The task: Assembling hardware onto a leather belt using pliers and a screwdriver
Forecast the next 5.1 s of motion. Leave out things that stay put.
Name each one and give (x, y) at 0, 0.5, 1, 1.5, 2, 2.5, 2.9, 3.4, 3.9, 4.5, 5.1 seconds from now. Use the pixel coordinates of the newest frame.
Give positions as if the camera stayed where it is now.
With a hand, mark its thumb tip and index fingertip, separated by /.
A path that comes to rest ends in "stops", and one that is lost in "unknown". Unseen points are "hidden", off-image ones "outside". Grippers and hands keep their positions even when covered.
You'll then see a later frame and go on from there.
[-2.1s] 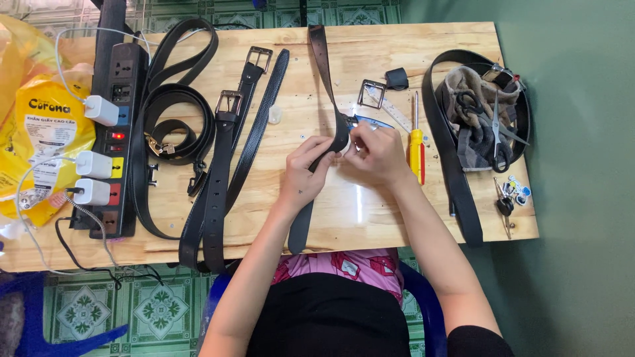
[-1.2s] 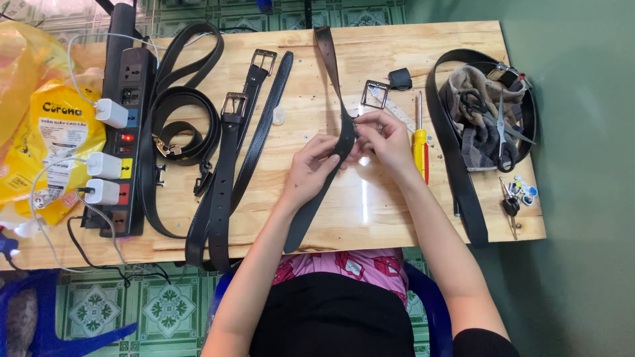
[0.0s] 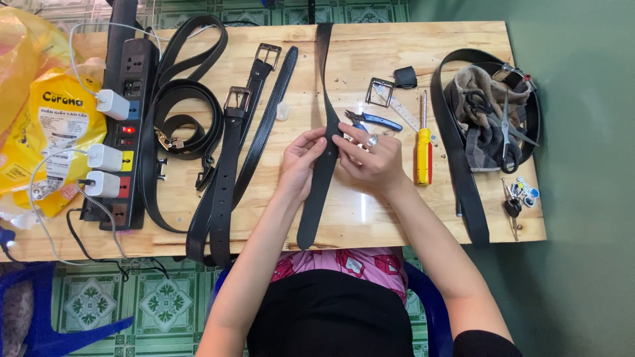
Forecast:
black embossed leather belt strap: (331, 121) (333, 120) (333, 120) (326, 124) (378, 148) (373, 194) (380, 195) (372, 197) (378, 190) (368, 198) (386, 221)
left hand: (325, 139)/(324, 128) (326, 140)/(329, 128) (325, 139)/(329, 124) (338, 148)/(337, 127) (405, 249)/(394, 249) (393, 161)/(408, 147) (368, 121)/(356, 118) (335, 87)/(336, 83) (399, 151)/(399, 127) (341, 125)/(337, 125) (344, 166)/(336, 164)
right hand: (344, 143)/(332, 140) (350, 146)/(342, 146) (340, 158)/(333, 156) (367, 130)/(360, 123) (359, 113)/(357, 107) (382, 228)/(385, 240) (438, 292)/(440, 308) outside (391, 254)/(411, 205) (424, 277)/(425, 289) (436, 301)/(441, 310)

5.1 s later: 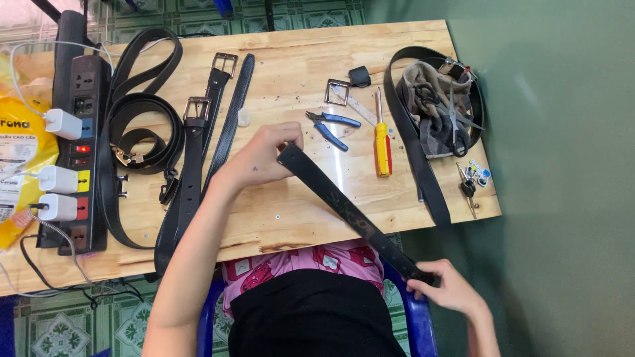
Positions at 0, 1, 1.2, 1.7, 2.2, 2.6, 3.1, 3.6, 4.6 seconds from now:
black embossed leather belt strap: (349, 211) (319, 221) (311, 210) (306, 205) (308, 208) (303, 207) stops
folded black leather tab: (359, 76) (359, 76) (359, 76) (342, 83) (322, 90) (314, 109) (307, 108) (305, 106) (304, 112)
left hand: (302, 162)/(293, 160) (283, 117)/(288, 117) (261, 110)/(266, 107) (268, 108)/(273, 105) (285, 101)/(288, 102) (309, 119)/(282, 101) (302, 115)/(277, 100) (296, 114)/(274, 100) (298, 114)/(282, 92)
right hand: (406, 283)/(411, 291) (378, 202)/(377, 216) (369, 154)/(369, 166) (356, 93)/(345, 68) (313, 97)/(322, 80) (312, 114)/(317, 101) (318, 118)/(313, 98) (314, 113)/(313, 94) (312, 114)/(311, 99)

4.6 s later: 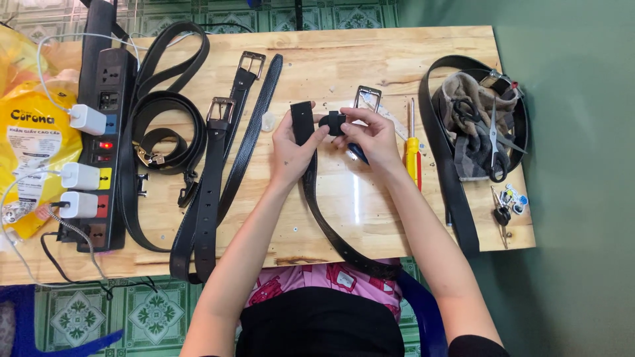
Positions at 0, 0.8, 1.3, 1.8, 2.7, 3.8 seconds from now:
folded black leather tab: (332, 123) (328, 127) (326, 130) (333, 126) (339, 126) (353, 114)
left hand: (326, 126)/(311, 102) (326, 127)/(306, 100) (325, 127)/(304, 101) (323, 125)/(305, 104) (305, 115)/(307, 106) (299, 118)/(291, 100)
right hand: (341, 126)/(341, 110) (336, 133)/(341, 116) (320, 150)/(334, 106) (334, 138)/(331, 109) (332, 135)/(340, 113) (349, 124)/(353, 102)

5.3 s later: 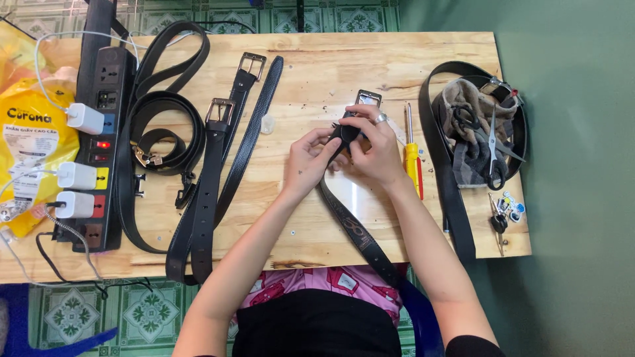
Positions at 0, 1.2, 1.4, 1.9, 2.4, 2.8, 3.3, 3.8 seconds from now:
folded black leather tab: (346, 129) (354, 118) (340, 126) (335, 123) (322, 129) (319, 126) (323, 127) (326, 130)
black leather keeper loop: hidden (358, 114) (343, 121) (339, 119) (341, 147) (385, 115) hidden hidden
left hand: (339, 139)/(339, 132) (333, 135)/(324, 120) (335, 135)/(328, 125) (329, 133)/(321, 122) (314, 123)/(315, 123) (310, 122)/(313, 119) (312, 131)/(320, 117) (318, 132)/(323, 122)
right hand: (358, 137)/(339, 121) (358, 121)/(361, 104) (345, 130)/(349, 114) (333, 138)/(335, 125) (342, 149)/(335, 143) (382, 118)/(387, 104) (369, 121)/(370, 121) (368, 118)/(370, 120)

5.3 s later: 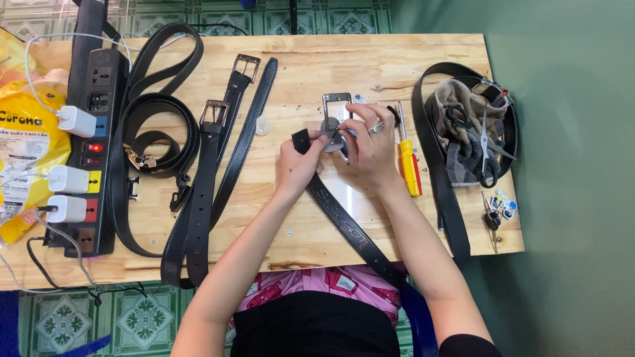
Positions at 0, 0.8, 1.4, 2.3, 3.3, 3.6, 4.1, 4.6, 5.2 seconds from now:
loose silver belt buckle: (337, 107) (327, 117) (326, 116) (327, 122) (338, 118) (343, 117) (349, 122) (348, 124) (363, 113)
folded black leather tab: (331, 134) (328, 125) (325, 134) (326, 142) (333, 143) (330, 142) (333, 142) (331, 140) (346, 126)
left hand: (323, 139)/(321, 136) (318, 133)/(321, 128) (308, 128)/(321, 130) (332, 135)/(327, 123) (338, 141)/(334, 128) (336, 139)/(335, 129) (338, 143)/(334, 133) (334, 140)/(331, 130) (329, 145)/(330, 141)
right hand: (339, 128)/(343, 126) (332, 131)/(334, 130) (333, 135)/(333, 130) (343, 134)/(335, 126) (345, 126)/(368, 97) (347, 127)/(357, 102) (345, 131)/(354, 105) (332, 141)/(342, 107) (357, 115)/(360, 101)

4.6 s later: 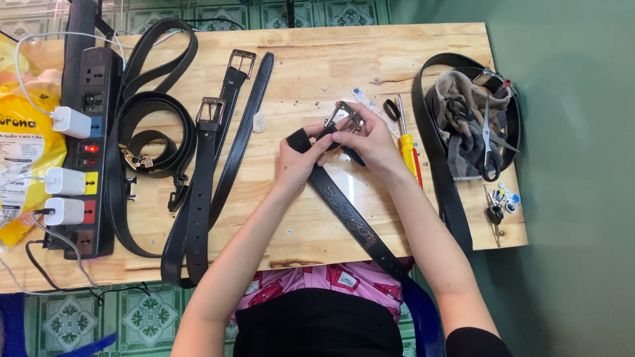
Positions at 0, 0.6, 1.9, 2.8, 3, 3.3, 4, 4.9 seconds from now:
black embossed leather belt strap: (349, 218) (352, 219) (335, 215) (346, 220) (345, 216) (348, 221) stops
loose silver belt buckle: (345, 119) (360, 107) (351, 118) (331, 128) (337, 129) (337, 136) stops
folded black leather tab: (328, 136) (344, 121) (323, 120) (320, 130) (325, 134) (327, 141) stops
left hand: (332, 136)/(328, 125) (327, 140)/(328, 136) (315, 124)/(310, 117) (311, 125)/(312, 121) (320, 132)/(317, 120) (326, 137)/(322, 124) (338, 151)/(326, 132) (336, 153)/(325, 133)
right hand: (330, 137)/(339, 102) (354, 110)/(358, 95) (345, 118)/(355, 102) (435, 150)/(437, 151) (432, 165)/(432, 170) (426, 167)/(425, 167) (431, 166)/(429, 169) (425, 160)/(424, 160)

